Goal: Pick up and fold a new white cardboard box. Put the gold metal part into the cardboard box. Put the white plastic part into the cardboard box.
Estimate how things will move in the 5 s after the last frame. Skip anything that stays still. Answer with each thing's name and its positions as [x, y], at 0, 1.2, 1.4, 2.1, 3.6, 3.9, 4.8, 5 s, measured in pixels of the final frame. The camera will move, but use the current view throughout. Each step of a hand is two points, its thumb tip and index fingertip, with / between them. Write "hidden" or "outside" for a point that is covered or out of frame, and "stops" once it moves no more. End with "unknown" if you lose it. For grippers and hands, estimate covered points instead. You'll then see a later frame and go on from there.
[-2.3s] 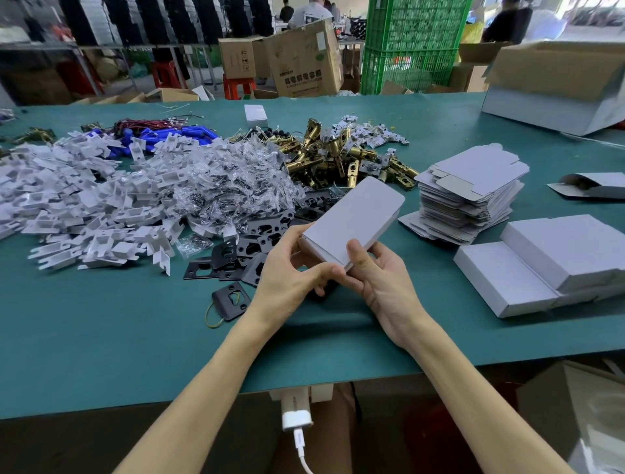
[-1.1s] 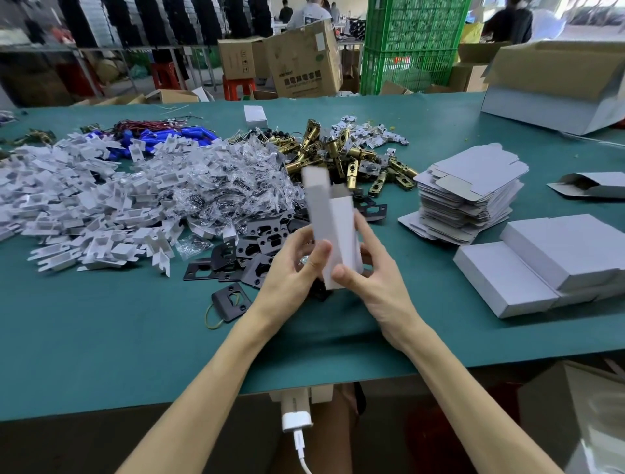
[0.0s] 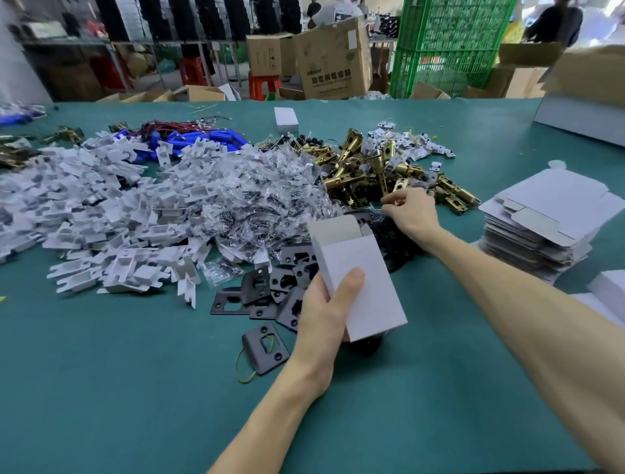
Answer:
white cardboard box: [359, 281] [396, 310] [395, 310] [392, 343] [394, 308] [393, 309] [400, 290] [398, 289]
gold metal latch: [400, 188] [407, 242] [398, 247] hidden hidden hidden hidden hidden
white plastic part: hidden hidden hidden hidden [411, 243] [410, 258] hidden hidden
left hand: [361, 271]/[357, 266] [398, 309]/[393, 281] [398, 309]/[393, 281] [392, 312]/[386, 304] [394, 303]/[388, 282] [393, 303]/[389, 282] [393, 313]/[374, 308] [395, 309]/[378, 315]
right hand: [386, 209]/[381, 204] [392, 264]/[378, 239] [380, 258]/[375, 257] [323, 256]/[317, 241] [416, 237]/[411, 229] [410, 261]/[406, 258] [291, 311]/[293, 285] [288, 314]/[294, 286]

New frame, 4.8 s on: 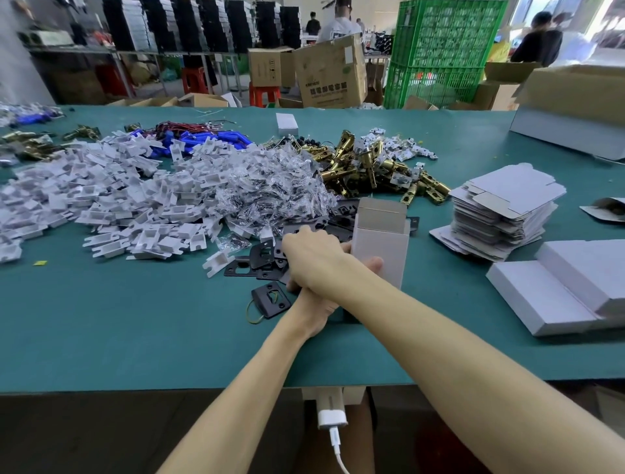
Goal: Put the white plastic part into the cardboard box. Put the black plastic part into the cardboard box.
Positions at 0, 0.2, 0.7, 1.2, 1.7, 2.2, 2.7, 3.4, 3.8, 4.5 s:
white cardboard box: [381, 250] [379, 248] [378, 248] [379, 250] [381, 248] [381, 242] [375, 264] [378, 268] [376, 267] [376, 246]
black plastic plate: hidden hidden [288, 256] [294, 235] [298, 221] [275, 203] [369, 168] [371, 224] hidden hidden
left hand: [375, 266]/[360, 268] [376, 263]/[363, 271] [371, 261]/[365, 257] [375, 264]/[358, 261] [360, 267]/[361, 262] [365, 259]/[365, 245] [374, 258]/[373, 249] [377, 259]/[375, 249] [376, 260]/[375, 251] [367, 265]/[363, 259]
right hand: [292, 270]/[294, 251] [290, 273]/[295, 251] [287, 262]/[271, 253] [295, 234]/[291, 226] [303, 216]/[299, 206] [284, 206]/[284, 210] [373, 170]/[380, 162] [379, 223]/[365, 230] [372, 220]/[371, 230] [289, 226]/[277, 228]

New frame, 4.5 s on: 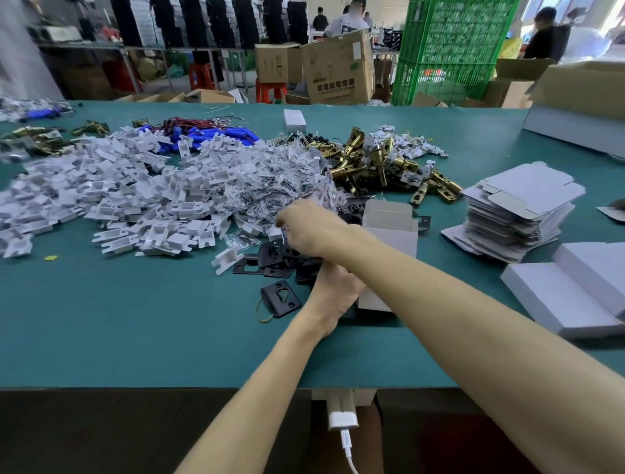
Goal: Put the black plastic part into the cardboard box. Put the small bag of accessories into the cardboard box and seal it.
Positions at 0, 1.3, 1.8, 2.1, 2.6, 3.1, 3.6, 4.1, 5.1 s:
white cardboard box: [389, 246] [386, 267] [385, 269] [385, 269] [386, 269] [385, 268] [384, 294] [384, 298] [381, 292]
small clear accessory bag: [281, 227] [389, 195] [377, 223] hidden hidden hidden hidden hidden hidden
left hand: [380, 265]/[375, 259] [388, 257]/[363, 214] [387, 256]/[361, 211] [386, 258]/[364, 212] [388, 259]/[365, 212] [387, 257]/[366, 216] [371, 251]/[381, 257] [375, 254]/[382, 247] [361, 248]/[360, 245]
right hand: [300, 225]/[287, 226] [396, 183]/[394, 181] [389, 218]/[382, 218] [387, 218]/[395, 231] [410, 224]/[388, 235] [405, 239]/[403, 220] [401, 254]/[390, 261] [400, 257]/[393, 264] [386, 259]/[390, 244]

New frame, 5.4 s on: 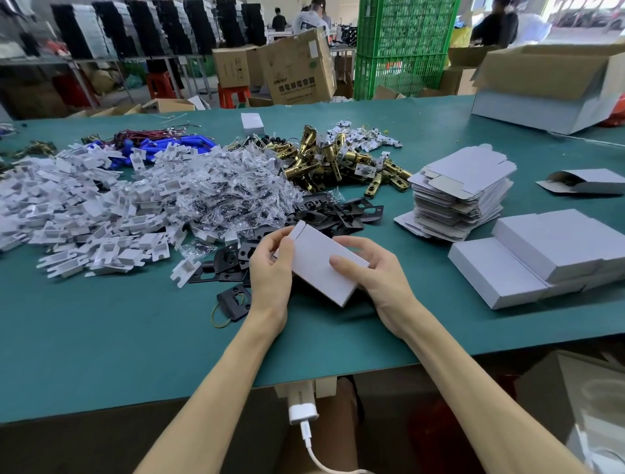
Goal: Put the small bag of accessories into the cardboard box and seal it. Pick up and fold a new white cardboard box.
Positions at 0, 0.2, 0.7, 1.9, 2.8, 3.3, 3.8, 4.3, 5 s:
white cardboard box: [324, 263] [341, 261] [343, 265] [352, 253] [480, 238] [487, 245] [502, 258] stops
white cardboard box: [465, 169] [465, 169] [465, 169] [465, 169] [465, 169] [465, 169] [467, 166] [465, 165] [286, 232]
left hand: [288, 238]/[294, 231] [304, 240]/[309, 234] [310, 238]/[309, 245] [321, 245]/[321, 222] [311, 240]/[332, 246] [313, 245]/[331, 254] [315, 247]/[331, 257] [315, 247]/[332, 259] [270, 218]/[304, 218]
right hand: [329, 259]/[333, 241] [351, 245]/[352, 240] [353, 243]/[354, 249] [358, 230]/[367, 244] [454, 250]/[477, 225] [473, 251]/[502, 240] [440, 197]/[466, 181] [467, 180]/[465, 186] [317, 283]/[314, 236]

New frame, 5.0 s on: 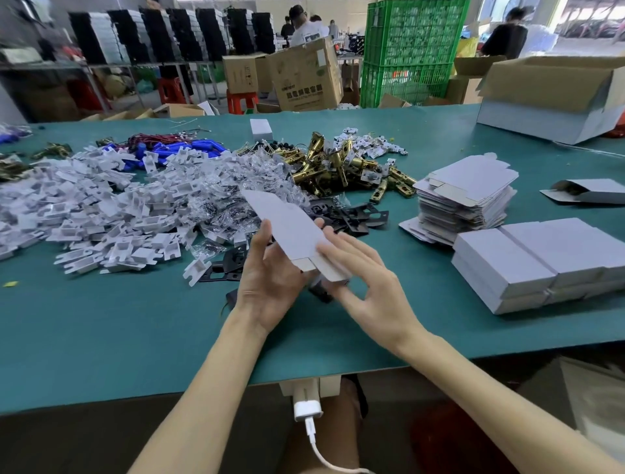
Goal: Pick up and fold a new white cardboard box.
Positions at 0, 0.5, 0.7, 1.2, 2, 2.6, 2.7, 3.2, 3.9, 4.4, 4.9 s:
white cardboard box: [295, 234] [293, 231] [299, 233] [298, 231] [301, 226] [322, 257] [324, 260] [336, 257] [332, 269] [350, 286] [345, 276]
left hand: [280, 220]/[311, 221] [295, 229]/[316, 213] [304, 232]/[322, 216] [310, 237]/[316, 218] [306, 231]/[313, 223] [320, 251]/[321, 245] [323, 251]/[323, 247] [327, 254]/[330, 247] [327, 253]/[301, 226] [331, 257]/[332, 233] [333, 250]/[324, 226]
right hand: [323, 284]/[321, 238] [325, 273]/[317, 256] [326, 273]/[320, 258] [334, 268]/[323, 262] [332, 266]/[325, 268] [343, 262]/[328, 264] [345, 265]/[329, 267] [362, 245]/[359, 276] [347, 251]/[364, 286] [362, 247]/[350, 243] [365, 245]/[365, 232]

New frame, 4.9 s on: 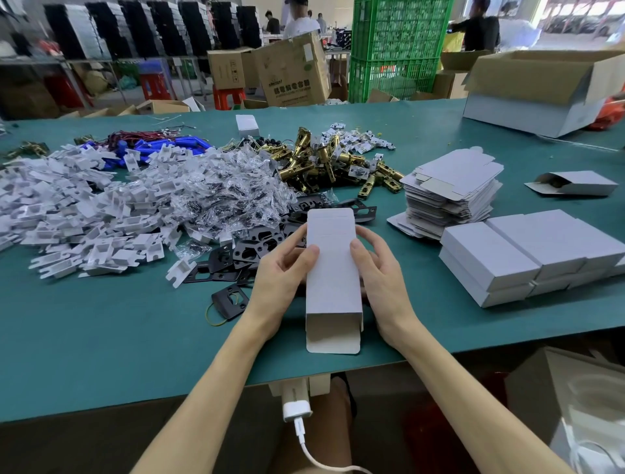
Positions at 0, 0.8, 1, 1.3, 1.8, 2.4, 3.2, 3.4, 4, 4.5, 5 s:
white cardboard box: [332, 274] [329, 289] [332, 294] [331, 296] [332, 298] [326, 309] [295, 237] [312, 240] [332, 233] [338, 237] [337, 237]
left hand: [320, 247]/[311, 223] [307, 244]/[313, 263] [306, 241]/[308, 267] [305, 242]/[306, 272] [300, 244]/[306, 272] [308, 248]/[314, 251] [230, 233]/[234, 219] [252, 226]/[279, 225] [295, 235]/[287, 218] [301, 246]/[295, 226] [306, 245]/[291, 225]
right hand: [352, 241]/[352, 228] [344, 253]/[336, 260] [343, 254]/[336, 265] [342, 255]/[331, 262] [340, 255]/[329, 261] [341, 253]/[338, 259] [334, 253]/[325, 261] [348, 254]/[342, 261] [383, 233]/[363, 239] [382, 230]/[362, 233] [381, 230]/[364, 233]

